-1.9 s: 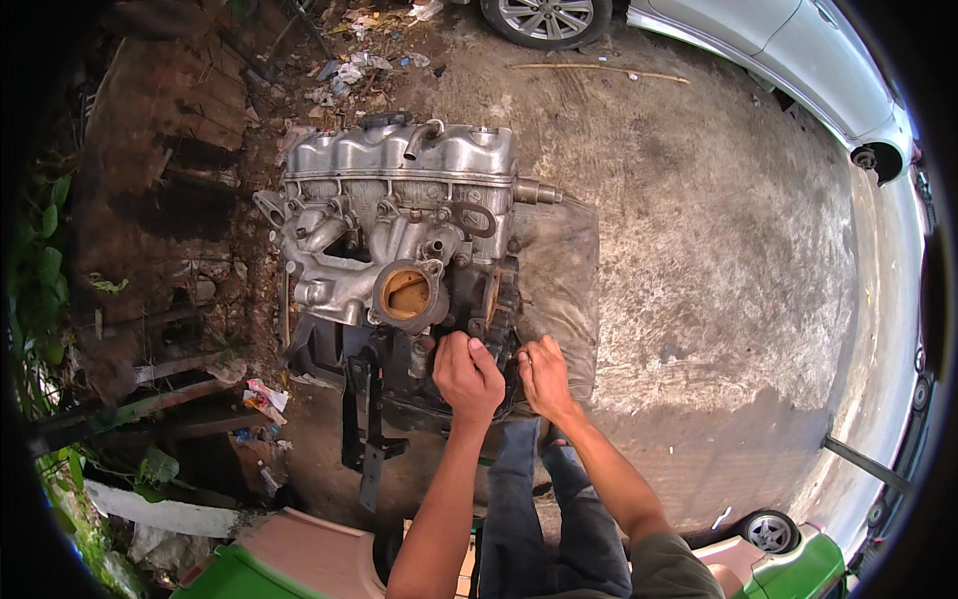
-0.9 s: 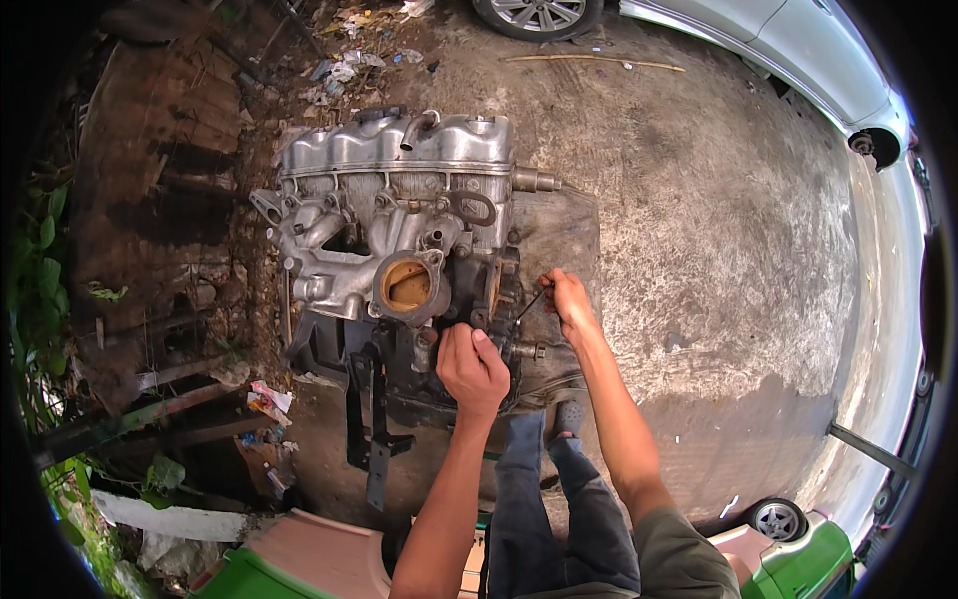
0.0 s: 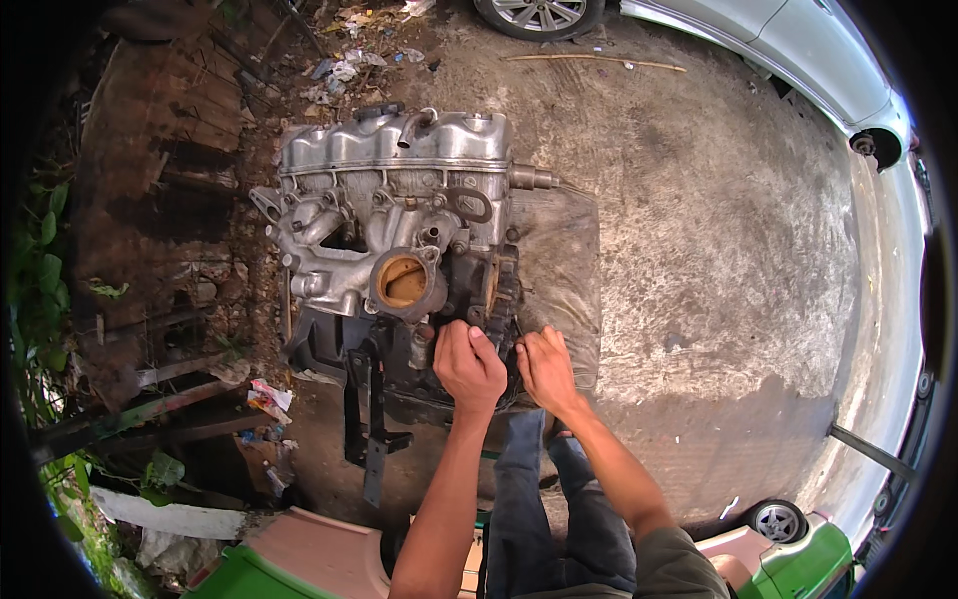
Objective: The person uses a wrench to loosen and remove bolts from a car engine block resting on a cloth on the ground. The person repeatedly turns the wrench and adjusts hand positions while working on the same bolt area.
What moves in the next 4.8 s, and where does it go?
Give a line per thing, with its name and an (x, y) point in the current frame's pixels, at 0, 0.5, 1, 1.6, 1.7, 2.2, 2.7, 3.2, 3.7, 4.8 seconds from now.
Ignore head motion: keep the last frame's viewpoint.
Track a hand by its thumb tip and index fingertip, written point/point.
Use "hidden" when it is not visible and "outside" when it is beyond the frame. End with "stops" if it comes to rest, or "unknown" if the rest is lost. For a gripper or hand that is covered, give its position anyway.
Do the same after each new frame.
small metal wrench: (518, 331) (549, 329) (530, 305) (518, 330) (518, 330) (543, 315) (533, 305) (523, 303) (541, 321) (529, 303)
right hand: (518, 348)/(520, 349) (566, 321)/(560, 329) (547, 279)/(537, 288) (516, 348)/(519, 349) (519, 348)/(521, 351) (561, 295)/(554, 304) (553, 276)/(541, 291) (528, 297)/(525, 303) (550, 332)/(548, 340) (543, 275)/(533, 286)

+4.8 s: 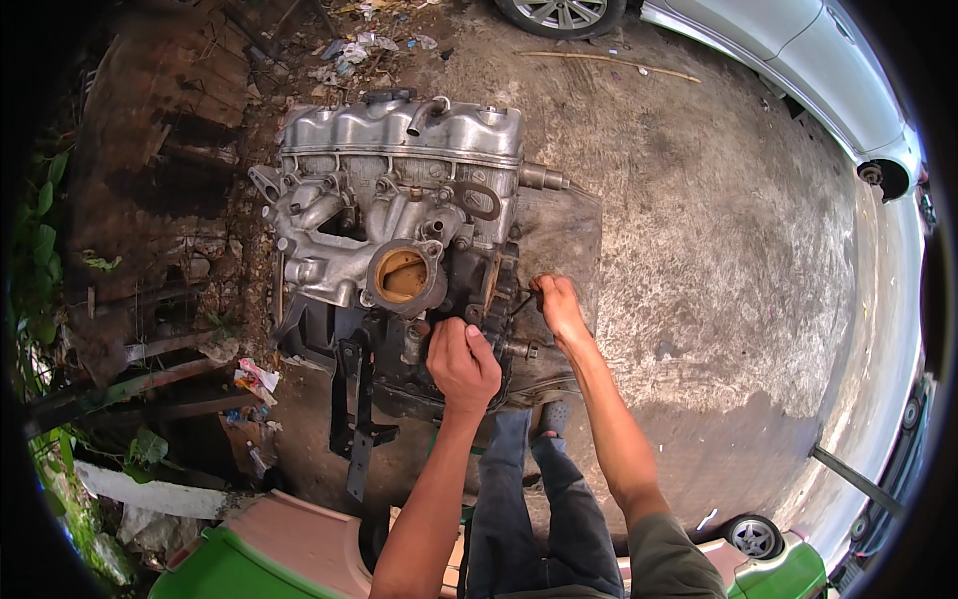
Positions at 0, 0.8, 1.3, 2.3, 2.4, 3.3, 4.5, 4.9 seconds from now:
small metal wrench: (525, 302) (529, 328) (534, 310) (512, 328) (512, 330) (533, 303) (514, 331) (540, 328)
right hand: (542, 276)/(531, 285) (536, 341)/(533, 347) (556, 287)/(544, 302) (502, 353)/(506, 354) (507, 356)/(511, 356) (556, 273)/(548, 288) (515, 349)/(517, 347) (551, 337)/(549, 327)

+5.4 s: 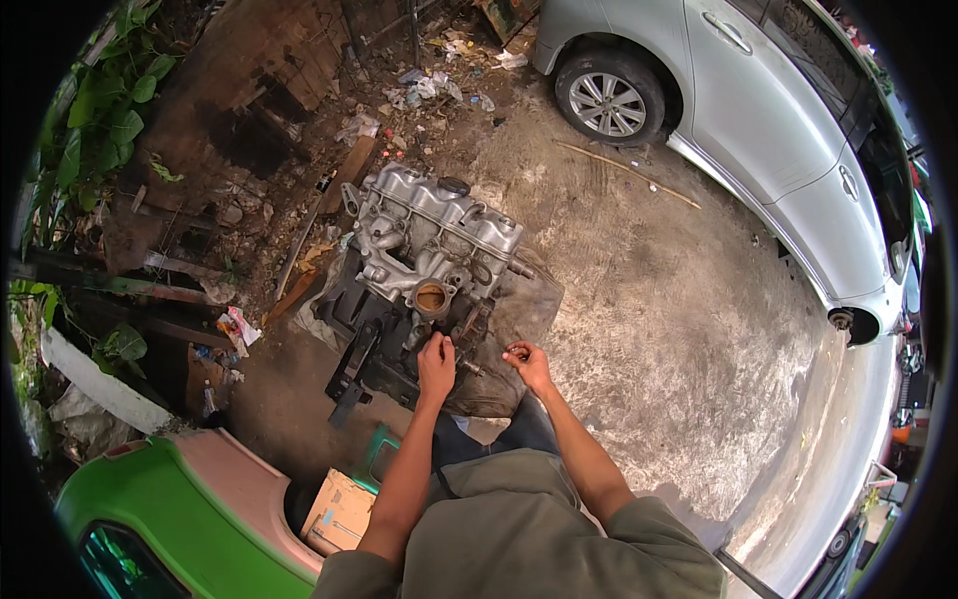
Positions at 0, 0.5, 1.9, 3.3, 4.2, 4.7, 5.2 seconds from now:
small metal wrench: (516, 353) (514, 346) (490, 344) (504, 333) (518, 323) (499, 332) (497, 342)
right hand: (506, 354)/(506, 353) (511, 336)/(505, 340) (483, 347)/(488, 344) (503, 337)/(504, 338) (514, 334)/(510, 328) (500, 331)/(492, 328) (497, 338)/(495, 340)

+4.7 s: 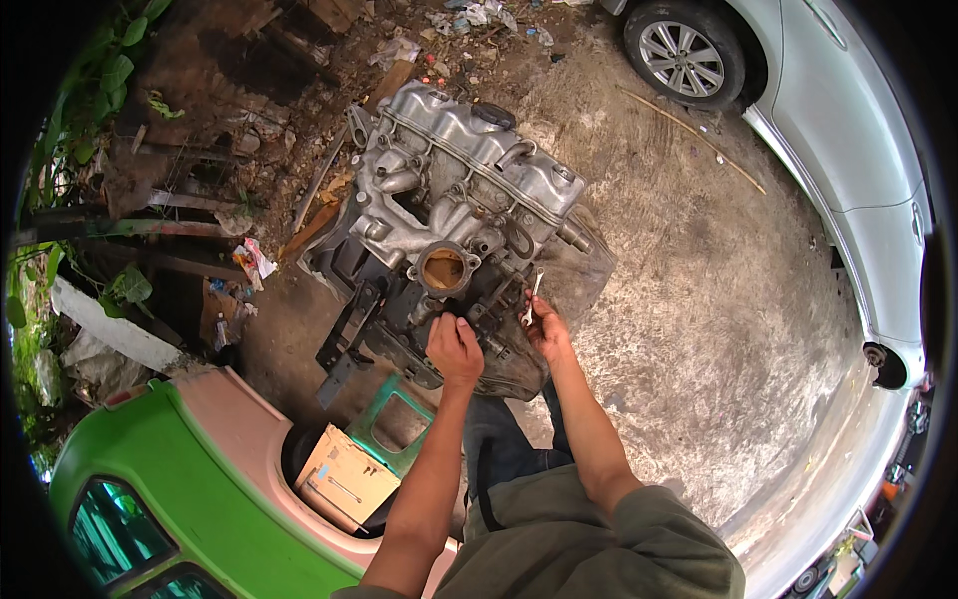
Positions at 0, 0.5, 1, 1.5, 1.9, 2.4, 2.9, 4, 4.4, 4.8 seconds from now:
right hand: (534, 297)/(526, 292) (529, 305)/(526, 307) (523, 297)/(522, 303) (530, 297)/(526, 303) (529, 292)/(526, 304) (524, 290)/(520, 303) (522, 286)/(518, 300) (512, 308)/(516, 300) (506, 311)/(514, 303) (525, 305)/(529, 302)

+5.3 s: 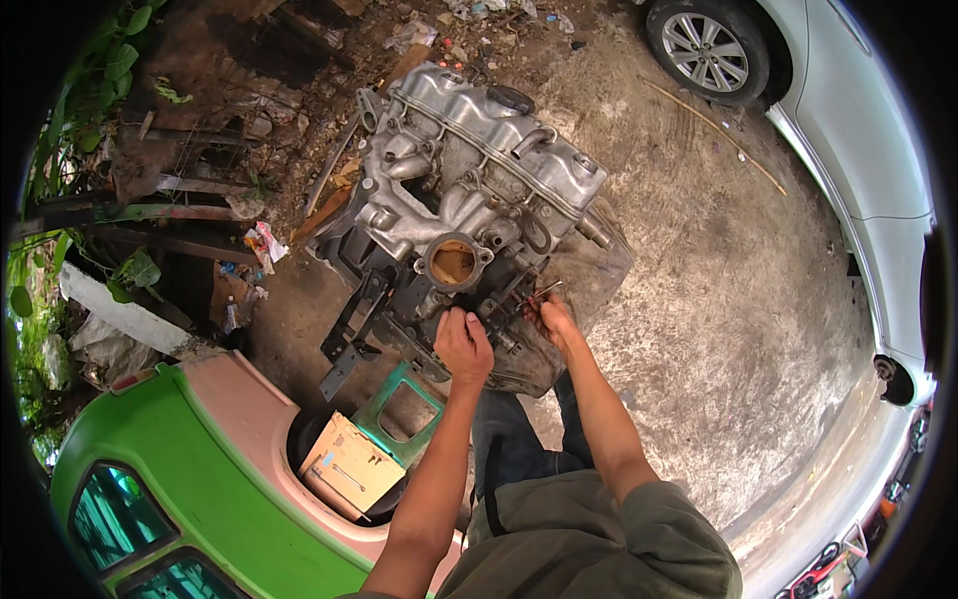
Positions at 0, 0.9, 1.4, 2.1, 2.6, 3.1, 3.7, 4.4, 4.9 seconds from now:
small metal wrench: (542, 294) (538, 294) (539, 297) (543, 304) (547, 312) (545, 307) (540, 296) (533, 294) (538, 301)

